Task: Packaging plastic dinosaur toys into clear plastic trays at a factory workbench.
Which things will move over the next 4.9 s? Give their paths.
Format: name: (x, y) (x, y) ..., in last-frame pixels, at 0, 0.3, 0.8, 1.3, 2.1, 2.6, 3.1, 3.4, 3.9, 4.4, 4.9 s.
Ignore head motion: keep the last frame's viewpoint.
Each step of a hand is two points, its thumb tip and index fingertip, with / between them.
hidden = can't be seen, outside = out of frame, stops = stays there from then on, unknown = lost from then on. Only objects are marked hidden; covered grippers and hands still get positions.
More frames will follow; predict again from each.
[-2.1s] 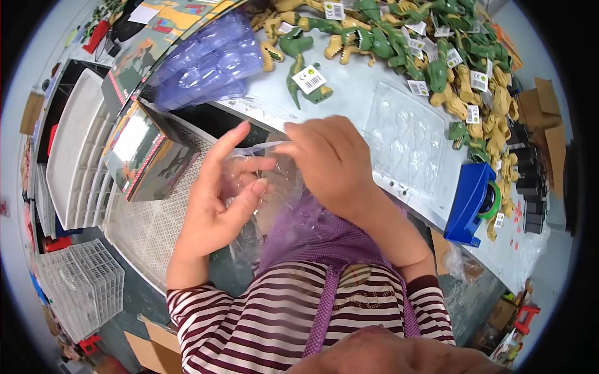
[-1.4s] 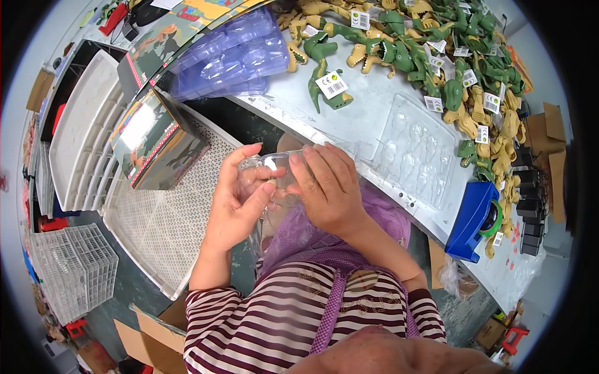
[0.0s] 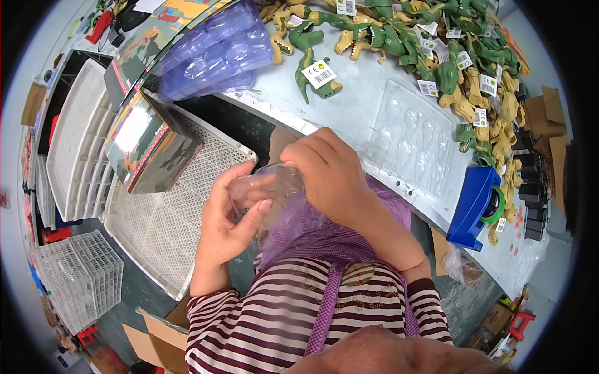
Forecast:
clear plastic tray: (268, 194) (263, 200) (276, 159) (300, 122) (381, 148) (390, 141) (384, 119) (388, 115) stops
clear plastic tray: (412, 137) (412, 137) (412, 137) (417, 165) (485, 183) (501, 200) (471, 176) (465, 164) (406, 129) (428, 229) (426, 230)
left hand: (266, 204)/(247, 162) (252, 217)/(235, 193) (218, 230)/(206, 231) (261, 179)/(262, 181) (364, 216)/(377, 204) (328, 143)/(373, 136) (354, 169)/(374, 150) (369, 154)/(381, 134) (351, 140)/(353, 123) (395, 230)/(417, 228) (395, 235)/(417, 235)
right hand: (293, 166)/(288, 155) (313, 185)/(306, 170) (364, 217)/(382, 174) (411, 210)/(410, 192) (460, 229)/(481, 228) (474, 239)/(489, 237) (490, 225)/(488, 214) (488, 226)/(486, 217) (439, 206)/(449, 187) (450, 189)/(467, 181) (452, 188)/(466, 180)

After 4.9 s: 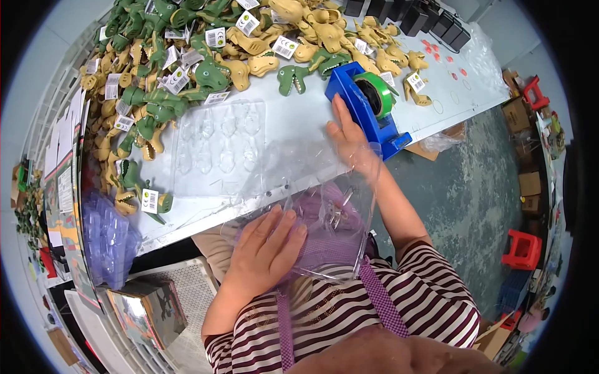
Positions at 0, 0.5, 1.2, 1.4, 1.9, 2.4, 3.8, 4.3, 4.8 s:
clear plastic tray: (314, 208) (328, 175) (312, 140) (309, 135) (303, 127) stops
blue tape dispenser: (367, 108) (384, 97) (391, 93) stops
green toy dinosaur: (303, 74) (303, 74) (303, 74) (303, 74) (303, 74) (329, 58) (368, 131) (367, 146) (329, 138)
left hand: (289, 243)/(299, 229) (317, 217)/(331, 199) (342, 203)/(348, 165) (325, 199)/(334, 165) (317, 178)/(323, 155) (336, 166)/(336, 148) (333, 171)/(315, 150) (353, 215)/(328, 154) (295, 187)/(311, 171)
right hand: (327, 125)/(336, 100) (357, 105)/(357, 87) (350, 148)/(347, 119) (347, 136)/(343, 111) (331, 90)/(325, 72) (339, 50)/(329, 43) (389, 153)/(377, 130) (358, 173)/(346, 156) (324, 173)/(313, 152)

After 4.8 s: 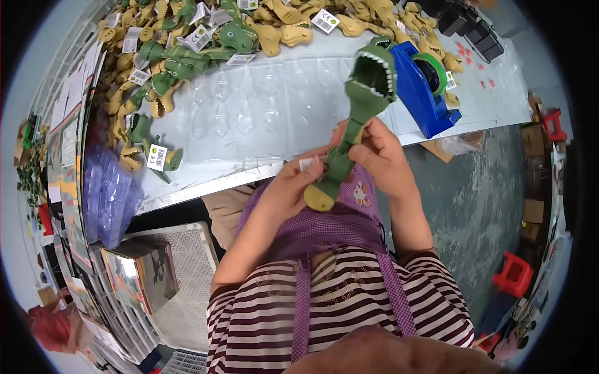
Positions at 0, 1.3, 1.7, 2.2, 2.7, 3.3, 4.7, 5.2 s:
green toy dinosaur: (356, 117) (251, 103) (268, 100) (317, 141) (316, 135) (307, 115) (326, 111) (336, 113)
left hand: (317, 161)/(332, 148) (294, 106)/(278, 86) (298, 95)/(292, 72) (318, 120)/(333, 101) (317, 120)/(332, 102) (309, 116)/(329, 96) (300, 109)/(316, 77) (251, 37)/(258, 29)
right hand: (349, 151)/(340, 127) (353, 137)/(351, 115) (337, 156)/(336, 126) (332, 158)/(335, 130) (332, 158)/(341, 132) (330, 158)/(339, 128) (327, 127)/(339, 91) (337, 125)/(336, 92)

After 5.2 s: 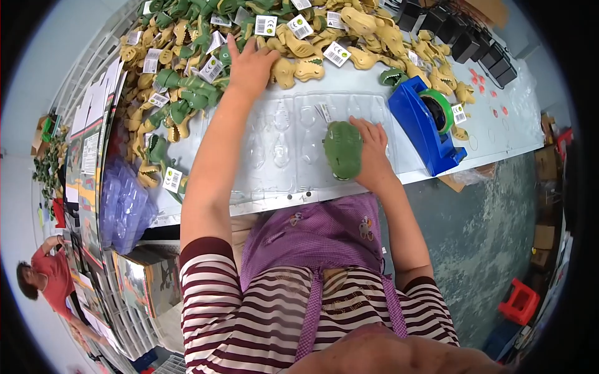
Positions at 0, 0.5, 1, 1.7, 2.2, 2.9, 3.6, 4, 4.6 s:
clear plastic tray: (257, 143) (257, 143) (257, 143) (257, 143) (257, 143) (257, 143) (257, 143) (257, 143) (244, 153)
green toy dinosaur: (343, 148) (344, 145) (346, 146) (345, 145) (341, 146) (345, 148) (345, 150) (369, 131) (369, 131)
tan toy dinosaur: (283, 71) (278, 54) (211, 91) (265, 135) (302, 178) (302, 140) (332, 148) stops
left hand: (265, 66)/(273, 58) (264, 53)/(270, 41) (214, 85)/(220, 75) (283, 142)/(287, 115) (305, 176)/(307, 154) (294, 149)/(302, 118) (290, 90)/(301, 65) (270, 175)/(266, 151) (289, 194)/(288, 176)
right hand: (344, 159)/(345, 126) (340, 156)/(343, 132) (342, 157)/(344, 133) (339, 158)/(345, 128) (340, 157)/(343, 133) (341, 157)/(342, 133) (330, 160)/(340, 133) (359, 158)/(368, 127) (368, 162)/(369, 136)

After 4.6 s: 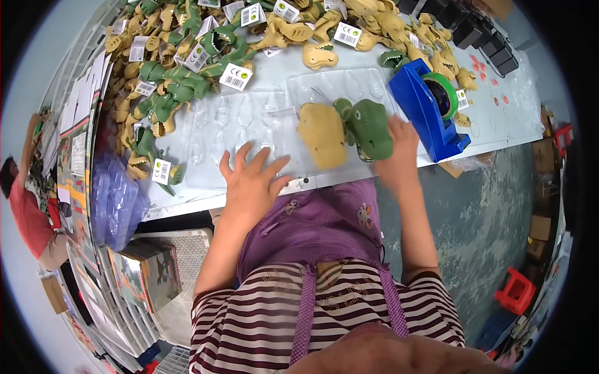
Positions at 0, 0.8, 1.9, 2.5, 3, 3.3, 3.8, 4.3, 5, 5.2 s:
clear plastic tray: (236, 138) (234, 141) (238, 152) stops
clear plastic tray: (342, 120) (347, 117) (343, 108) (348, 109) (342, 110) (342, 110) (356, 108) (386, 116) stops
tan toy dinosaur: (320, 55) (320, 55) (321, 48) (267, 12) (333, 36) (332, 33) (326, 34) (369, 46) (402, 95) (401, 104)
left hand: (285, 180)/(283, 161) (296, 89)/(294, 78) (317, 69)/(326, 43) (271, 6)/outside (339, 40)/(329, 6) (345, 43)/outside (329, 44)/(321, 36) (355, 55)/(359, 39) (376, 110)/(385, 97) (373, 112)/(389, 100)
right hand: (368, 146)/(369, 119) (361, 167)/(351, 156) (370, 152)/(370, 130) (367, 151)/(370, 131) (365, 146)/(363, 125) (366, 143)/(364, 124) (354, 150)/(355, 125) (347, 149)/(357, 126) (346, 150)/(362, 123) (344, 152)/(359, 121)

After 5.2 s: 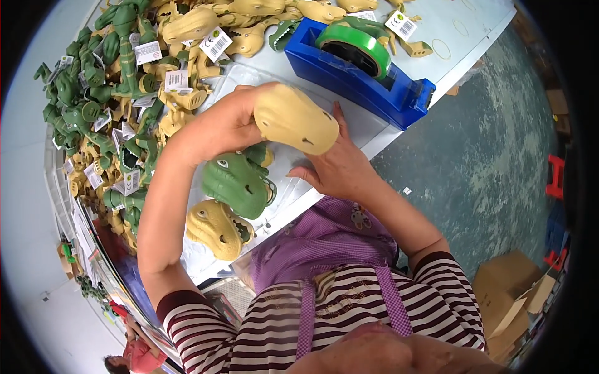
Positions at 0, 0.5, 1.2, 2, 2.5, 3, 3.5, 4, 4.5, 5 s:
tan toy dinosaur: (290, 122) (302, 130) (268, 134) (254, 133) stops
tan toy dinosaur: (402, 24) (402, 24) (402, 24) (402, 24) (404, 21) (262, 26) (68, 49) (196, 58) (176, 74) (84, 74)
left hand: (280, 136)/(294, 104) (288, 144)/(306, 112) (264, 141)/(274, 114) (201, 140)/(199, 99) (190, 136)/(185, 106) (158, 93)/(146, 17) (54, 60)/(70, 24) (113, 11)/outside (190, 100)/(211, 76) (118, 73)/(107, 62)
right hand: (292, 174)/(291, 132) (296, 172)/(290, 134) (297, 170)/(296, 128) (311, 175)/(312, 148) (409, 51)/(410, 35) (402, 129)/(399, 103) (327, 29)/outside unknown

